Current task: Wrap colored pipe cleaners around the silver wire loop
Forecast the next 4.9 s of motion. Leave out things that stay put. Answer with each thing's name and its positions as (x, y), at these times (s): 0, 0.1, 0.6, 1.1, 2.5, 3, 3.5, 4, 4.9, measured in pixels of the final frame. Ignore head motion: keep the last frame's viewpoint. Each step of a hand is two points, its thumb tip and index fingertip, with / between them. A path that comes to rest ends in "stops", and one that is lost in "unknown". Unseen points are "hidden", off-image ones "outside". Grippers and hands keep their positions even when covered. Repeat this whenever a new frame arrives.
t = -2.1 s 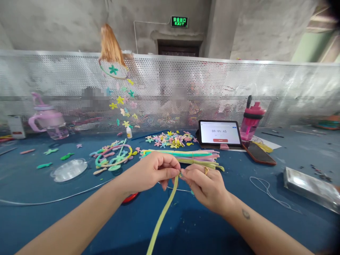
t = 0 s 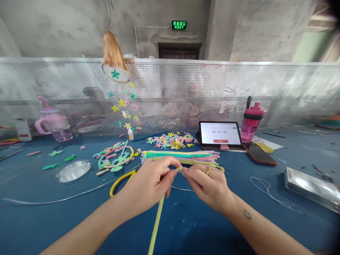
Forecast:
yellow pipe cleaner: (158, 216) (160, 216) (151, 214) (144, 215) (166, 224) (162, 221) (171, 208) (185, 212) (188, 179)
silver wire loop with teal wrapping: (181, 184) (181, 184) (183, 184) (182, 182) (189, 185) (188, 183) (189, 181) (184, 186) (193, 188)
left hand: (179, 172)/(182, 170) (179, 171)/(183, 168) (183, 170)/(183, 173) (181, 173)/(184, 176) (184, 181)/(186, 177) (187, 188)/(193, 190) (173, 156)/(172, 156) (183, 212)/(197, 221) (186, 185)/(181, 191)
right hand: (187, 174)/(185, 177) (188, 174)/(184, 177) (189, 178)/(183, 176) (189, 178)/(183, 180) (190, 173)/(192, 177) (191, 173)/(198, 175) (194, 169)/(202, 170) (193, 183)/(200, 182) (191, 179)/(198, 180)

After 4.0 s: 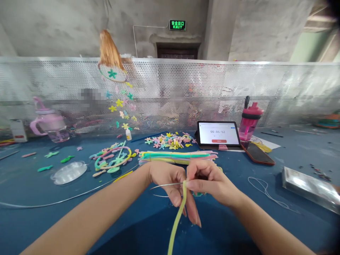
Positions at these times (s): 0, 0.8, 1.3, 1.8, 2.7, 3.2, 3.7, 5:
yellow pipe cleaner: (178, 217) (182, 182) (148, 190) (186, 215) (156, 227) (155, 226) (157, 226) (162, 227)
silver wire loop with teal wrapping: (178, 189) (187, 191) (177, 188) (180, 189) (185, 187) (182, 186) (183, 185) (179, 189)
left hand: (174, 217)/(190, 226) (178, 189)/(174, 195) (176, 210)/(184, 194) unknown
right hand: (187, 186)/(194, 185) (185, 182)/(192, 182) (186, 179)/(193, 180) (188, 181)/(196, 180) (185, 180)/(190, 182) (181, 181)/(186, 183) (182, 181)/(188, 183) (183, 185)/(191, 197)

